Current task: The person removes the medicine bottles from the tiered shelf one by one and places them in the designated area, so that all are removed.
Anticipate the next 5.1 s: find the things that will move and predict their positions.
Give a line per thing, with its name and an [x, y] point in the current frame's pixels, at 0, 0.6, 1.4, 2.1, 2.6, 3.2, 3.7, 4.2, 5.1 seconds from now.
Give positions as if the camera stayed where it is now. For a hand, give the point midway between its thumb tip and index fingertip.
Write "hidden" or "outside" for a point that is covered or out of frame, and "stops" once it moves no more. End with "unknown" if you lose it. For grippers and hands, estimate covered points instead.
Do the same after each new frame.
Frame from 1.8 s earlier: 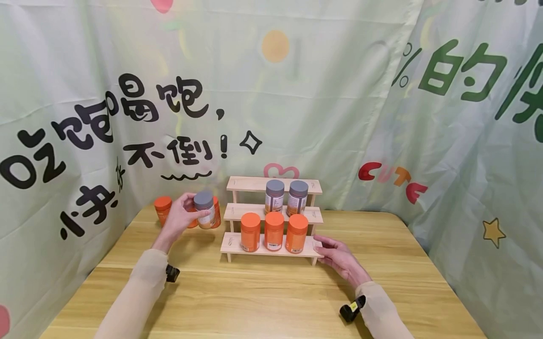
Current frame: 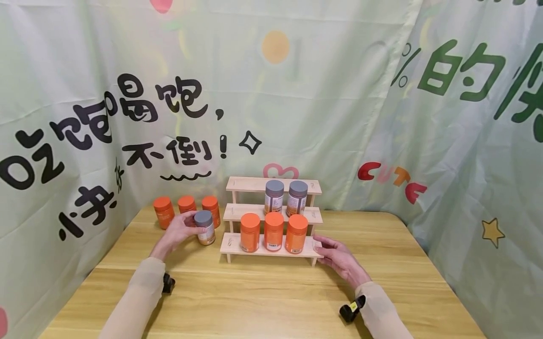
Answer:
gray-capped medicine bottle: [274, 198] [274, 198] [274, 198] [274, 198] [274, 198] [274, 198] [275, 197] [275, 197] [262, 186]
left hand: [208, 223] [208, 216] [209, 196] [232, 191] [254, 189] [273, 189] [280, 188] [281, 189] [266, 173]

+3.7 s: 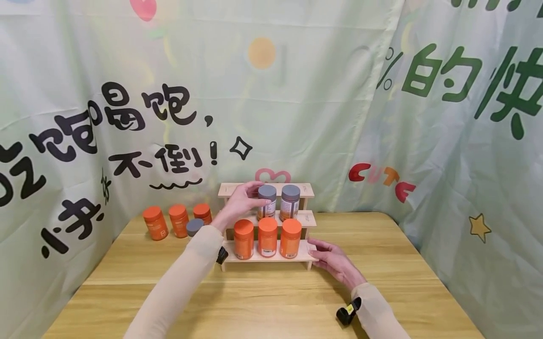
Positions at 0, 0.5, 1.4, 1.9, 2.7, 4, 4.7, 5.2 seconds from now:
gray-capped medicine bottle: [267, 202] [267, 202] [254, 191] [237, 187] [213, 195] [177, 212] [169, 227] [172, 237]
left hand: [272, 193] [274, 194] [258, 178] [239, 174] [214, 181] [176, 198] [170, 214] [174, 226]

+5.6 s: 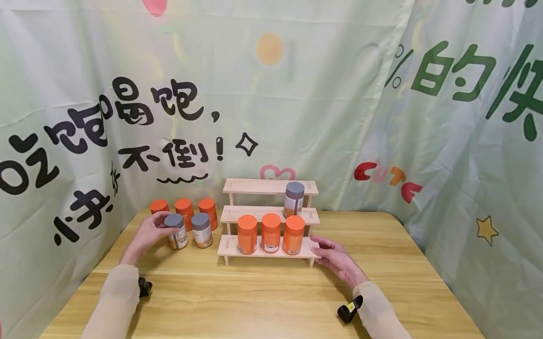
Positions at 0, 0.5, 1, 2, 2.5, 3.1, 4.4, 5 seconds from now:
left hand: [179, 222] [179, 221] [173, 205] [202, 195] [221, 192] [245, 190] [293, 191] [301, 190]

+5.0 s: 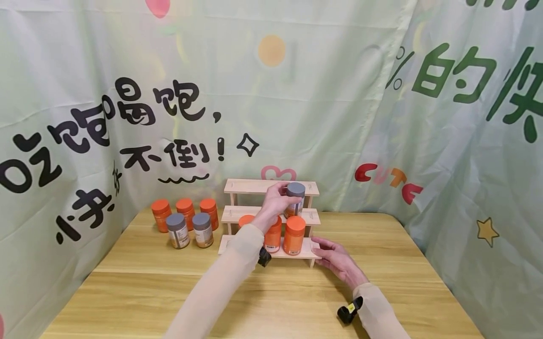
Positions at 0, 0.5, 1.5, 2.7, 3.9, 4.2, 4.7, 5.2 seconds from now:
gray-capped medicine bottle: [295, 200] [295, 200] [284, 185] [240, 182] [188, 208] [175, 210] [158, 215] [152, 223]
left hand: [302, 190] [304, 192] [289, 172] [242, 168] [188, 195] [174, 197] [158, 200] [150, 210]

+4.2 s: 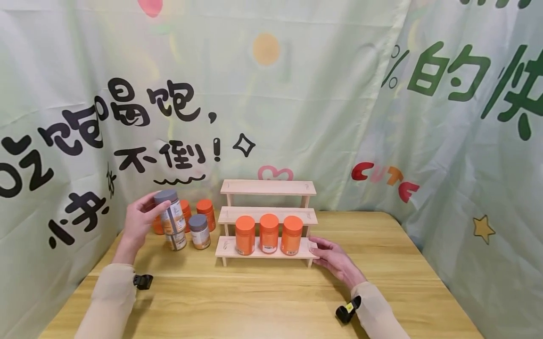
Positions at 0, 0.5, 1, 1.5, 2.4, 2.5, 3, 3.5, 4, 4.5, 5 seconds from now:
gray-capped medicine bottle: [171, 212] [154, 218] [147, 225] [147, 232] stops
left hand: [169, 198] [153, 202] [145, 212] [147, 223] [146, 226] [146, 226] [146, 224] [141, 212] [148, 204] [171, 204] [198, 211]

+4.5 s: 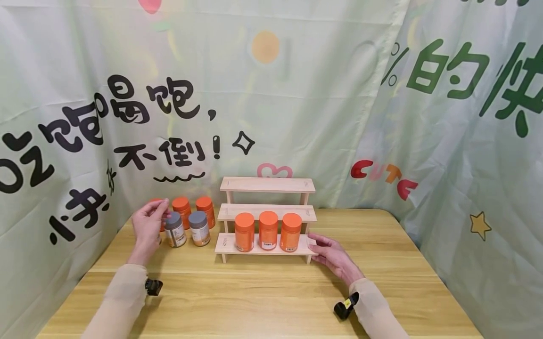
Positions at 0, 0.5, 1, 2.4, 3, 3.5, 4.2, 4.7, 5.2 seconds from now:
orange medicine bottle: [244, 232] [244, 232] [244, 232] [242, 232] [226, 231] [220, 231] [201, 234] [196, 243] [194, 246]
left hand: [170, 201] [198, 208] [222, 216] [248, 222] [231, 220] [222, 222] [204, 226] [198, 235] [196, 240]

